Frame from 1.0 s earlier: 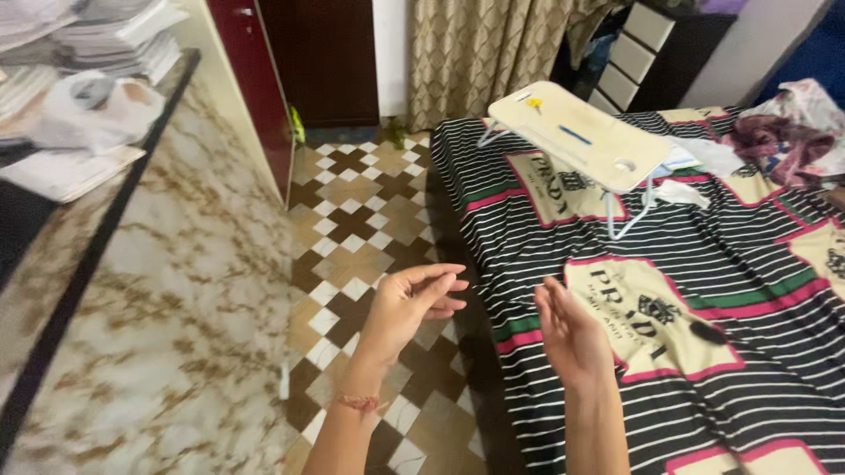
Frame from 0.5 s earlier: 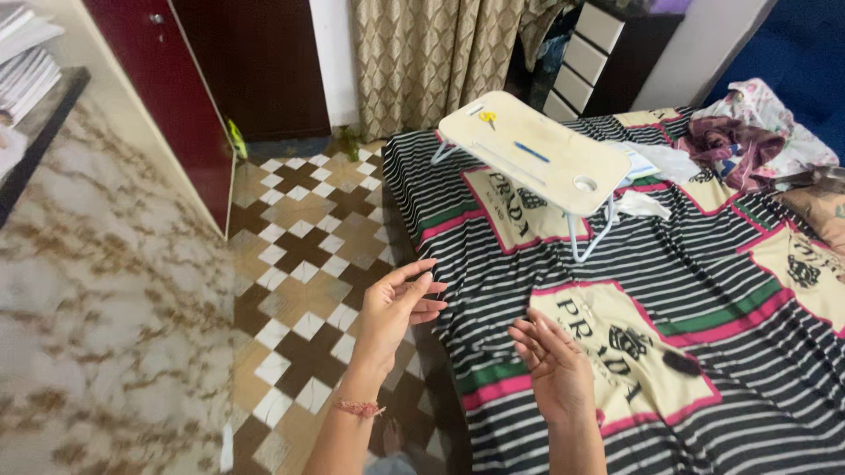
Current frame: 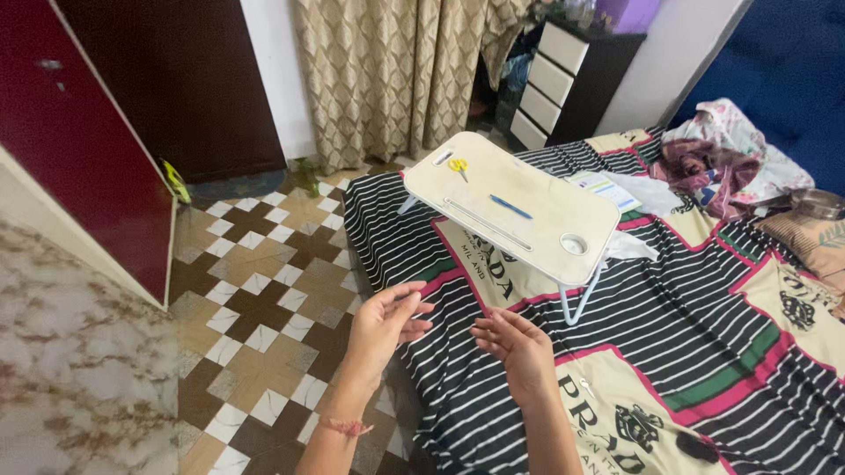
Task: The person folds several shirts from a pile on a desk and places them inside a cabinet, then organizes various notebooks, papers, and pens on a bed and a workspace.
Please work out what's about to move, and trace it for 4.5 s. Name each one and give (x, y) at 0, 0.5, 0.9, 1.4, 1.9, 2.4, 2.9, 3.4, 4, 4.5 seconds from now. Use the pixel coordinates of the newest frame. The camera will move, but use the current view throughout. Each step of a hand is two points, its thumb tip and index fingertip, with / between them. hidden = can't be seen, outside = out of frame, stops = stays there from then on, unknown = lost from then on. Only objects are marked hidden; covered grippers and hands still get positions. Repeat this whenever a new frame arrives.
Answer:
blue pen: (510, 207) (510, 207) (517, 227) (484, 179) (203, 112) outside outside outside hidden hidden
left hand: (415, 297)/(423, 288) (399, 206)/(405, 205) (383, 208)/(387, 207) (339, 193)/(344, 190) (20, 195)/(36, 183) outside unknown
right hand: (501, 316)/(491, 312) (504, 219)/(509, 214) (501, 224)/(505, 213) (484, 187)/(486, 184) (206, 104)/(193, 64) outside outside outside unknown

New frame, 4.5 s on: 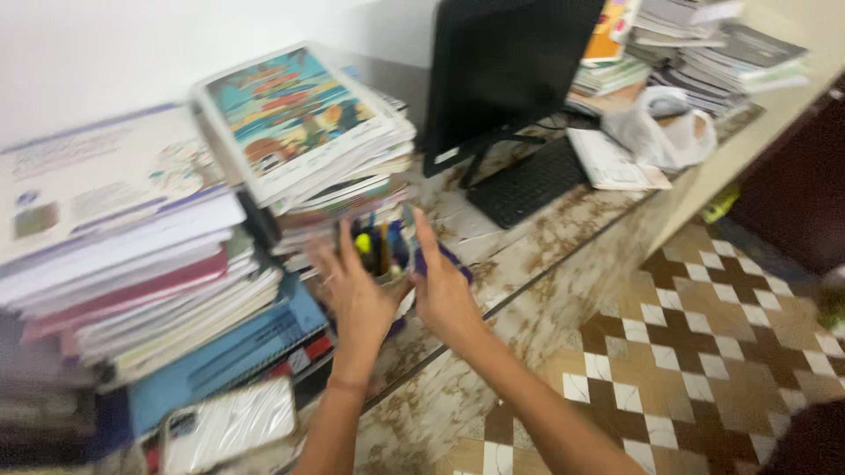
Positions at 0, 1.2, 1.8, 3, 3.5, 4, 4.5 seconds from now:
small yellow-handled scissors: outside outside outside outside outside (841, 218) (605, 141)
left hand: (416, 278)/(342, 221) outside outside outside outside (830, 225)/(821, 218) (595, 145)/(589, 142)
right hand: (416, 274)/(418, 217) outside outside outside outside outside/(840, 214) (728, 200)/(713, 186)

